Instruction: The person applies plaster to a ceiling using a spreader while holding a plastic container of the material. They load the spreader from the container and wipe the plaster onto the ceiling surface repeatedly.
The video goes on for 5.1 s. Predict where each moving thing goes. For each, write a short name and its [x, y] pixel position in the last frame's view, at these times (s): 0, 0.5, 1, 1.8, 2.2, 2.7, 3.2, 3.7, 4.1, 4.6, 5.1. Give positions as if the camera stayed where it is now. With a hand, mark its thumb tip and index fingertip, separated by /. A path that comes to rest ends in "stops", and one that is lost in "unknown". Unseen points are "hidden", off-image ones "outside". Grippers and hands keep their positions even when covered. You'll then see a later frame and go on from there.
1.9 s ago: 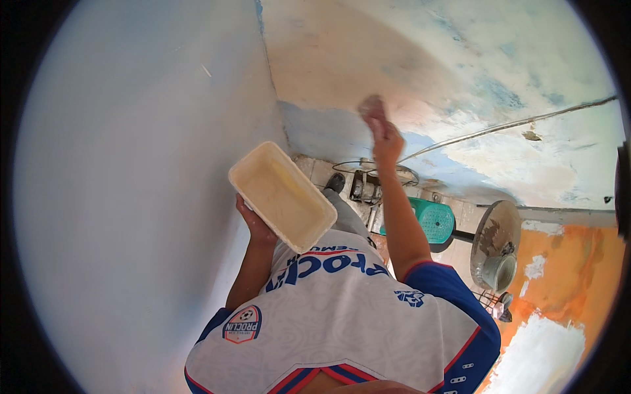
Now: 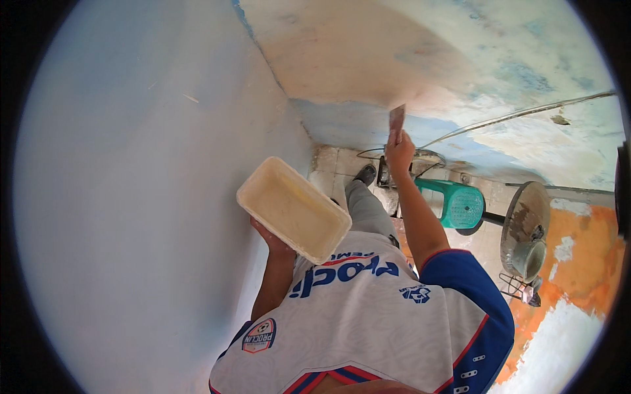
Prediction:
rectangular plastic plaster container: hidden hidden [294, 225] [295, 225] [298, 226] [297, 229] [302, 229] [307, 228] [310, 226] [312, 222] [319, 194]
red plaster spreader: [396, 122] [335, 103] [305, 104] [318, 98] [312, 99] [310, 100] [305, 104] [306, 104] [411, 107] [368, 94] [450, 146]
right hand: [388, 133]/[390, 132] [338, 108]/[343, 106] [313, 114]/[316, 111] [324, 104]/[328, 105] [317, 109]/[321, 108] [317, 109]/[320, 107] [310, 112]/[314, 110] [312, 113]/[317, 110] [416, 113]/[420, 117] [371, 101]/[377, 98] [458, 160]/[457, 152]

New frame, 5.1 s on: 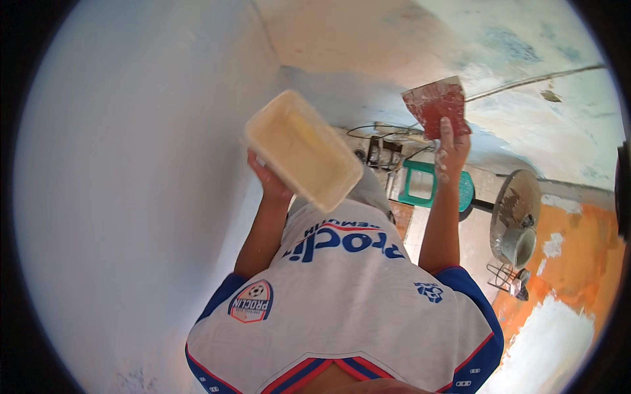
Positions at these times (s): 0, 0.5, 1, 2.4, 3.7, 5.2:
rectangular plastic plaster container: [304, 151] [321, 129] [371, 145] hidden hidden [347, 169]
red plaster spreader: [437, 106] [404, 132] [509, 157] [433, 224] [427, 225] [413, 183]
left hand: [248, 151]/[275, 128] [244, 154]/[267, 111] [303, 145]/[337, 109] unknown
right hand: [445, 120]/[444, 114] [413, 146]/[418, 134] [514, 184]/[517, 177] [446, 234]/[448, 217] [448, 226]/[446, 208] [438, 193]/[435, 158]

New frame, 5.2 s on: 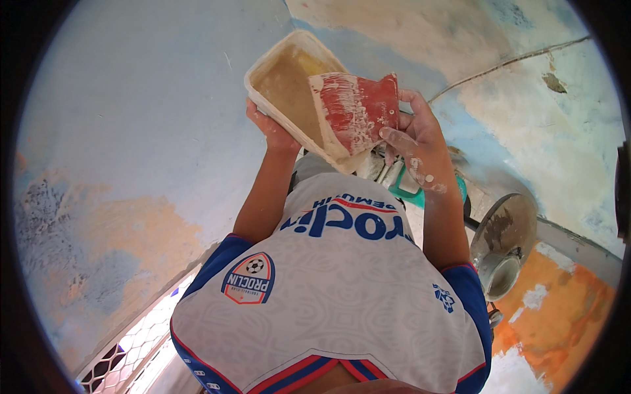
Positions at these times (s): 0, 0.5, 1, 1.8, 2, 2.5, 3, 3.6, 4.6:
rectangular plastic plaster container: [304, 98] [293, 81] [291, 72] [267, 102] [265, 103] stops
red plaster spreader: [355, 112] [347, 89] [335, 79] [316, 37] [327, 28] [325, 23] [330, 16] [335, 39] [353, 36]
left hand: [247, 99]/[277, 71] [242, 78]/[275, 59] [246, 63]/[280, 54] [219, 100]/[244, 88] stops
right hand: [382, 129]/[387, 94] [366, 110]/[364, 84] [356, 97]/[343, 74] [321, 40]/[325, 38] [334, 34]/[337, 31] [330, 29]/[333, 28] [336, 21]/[340, 21] [335, 45]/[339, 45] [355, 42]/[357, 42]

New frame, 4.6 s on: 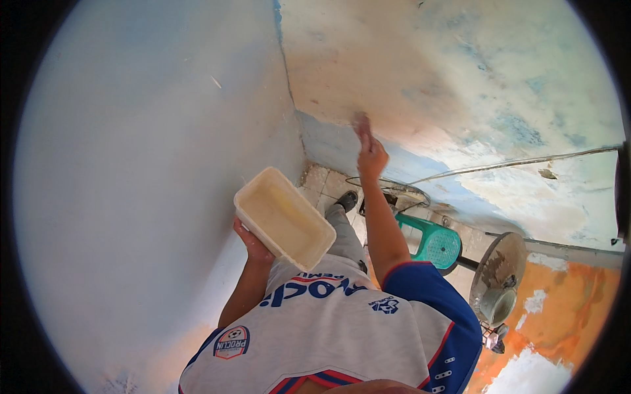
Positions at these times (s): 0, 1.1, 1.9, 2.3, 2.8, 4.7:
red plaster spreader: [363, 129] [338, 116] [327, 132] [368, 131] [378, 134] [344, 120]
right hand: [366, 137]/[366, 135] [337, 120]/[344, 124] [330, 138]/[337, 141] [367, 137]/[366, 140] [378, 139]/[378, 140] [350, 131]/[348, 125]

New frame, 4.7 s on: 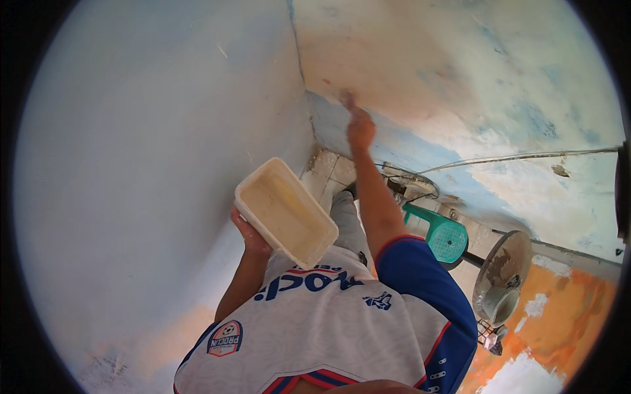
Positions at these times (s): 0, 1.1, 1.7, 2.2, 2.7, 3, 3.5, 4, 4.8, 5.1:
rectangular plastic plaster container: [286, 213] [272, 201] [280, 198] [299, 184] [368, 184] [427, 239] [449, 241] [463, 246] [466, 216] [459, 211]
red plaster spreader: [349, 102] [376, 132] [415, 166] [457, 220] [507, 281] [512, 274] [531, 291] [509, 272] [529, 265] [503, 270]
left hand: [232, 206]/[258, 188] [257, 198]/[285, 186] [255, 196]/[284, 182] [229, 197]/[255, 155] [272, 178]/[317, 140] [392, 207]/[426, 187] [417, 232]/[431, 188] [445, 224]/[460, 196] [443, 199]/[452, 186] [426, 212]/[434, 182]
right hand: [355, 114]/[354, 108] [383, 144]/[384, 141] [420, 177]/[419, 177] [463, 249]/[473, 237] [509, 312]/[524, 282] [513, 288]/[519, 293] [534, 307]/[536, 300] [521, 274]/[521, 270] [533, 276]/[536, 270] [502, 278]/[507, 272]

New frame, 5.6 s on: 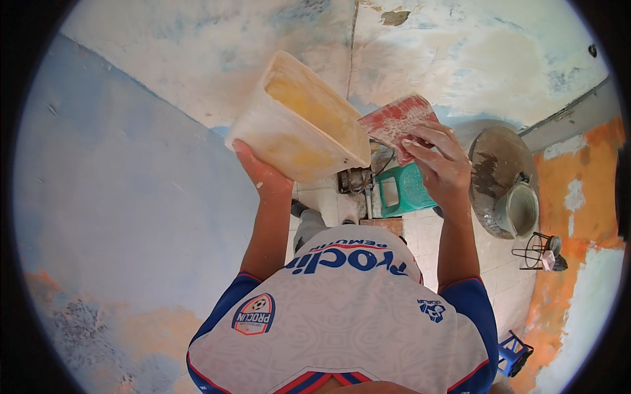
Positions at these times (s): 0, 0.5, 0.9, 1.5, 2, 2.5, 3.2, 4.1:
rectangular plastic plaster container: [300, 120] [300, 113] [307, 108] [318, 100] [323, 102] [342, 108] [340, 121] [323, 122]
red plaster spreader: [401, 124] [407, 116] [420, 112] [432, 96] [425, 84] [418, 61] [411, 54] [397, 57]
left hand: [232, 144]/[253, 113] [227, 119]/[256, 95] unknown
right hand: [412, 154]/[407, 143] [416, 164]/[404, 147] [431, 153]/[417, 138] [445, 138]/[429, 124] [439, 126]/[421, 112] [438, 105]/[413, 88] [433, 89]/[421, 71] [412, 114]/[392, 91]

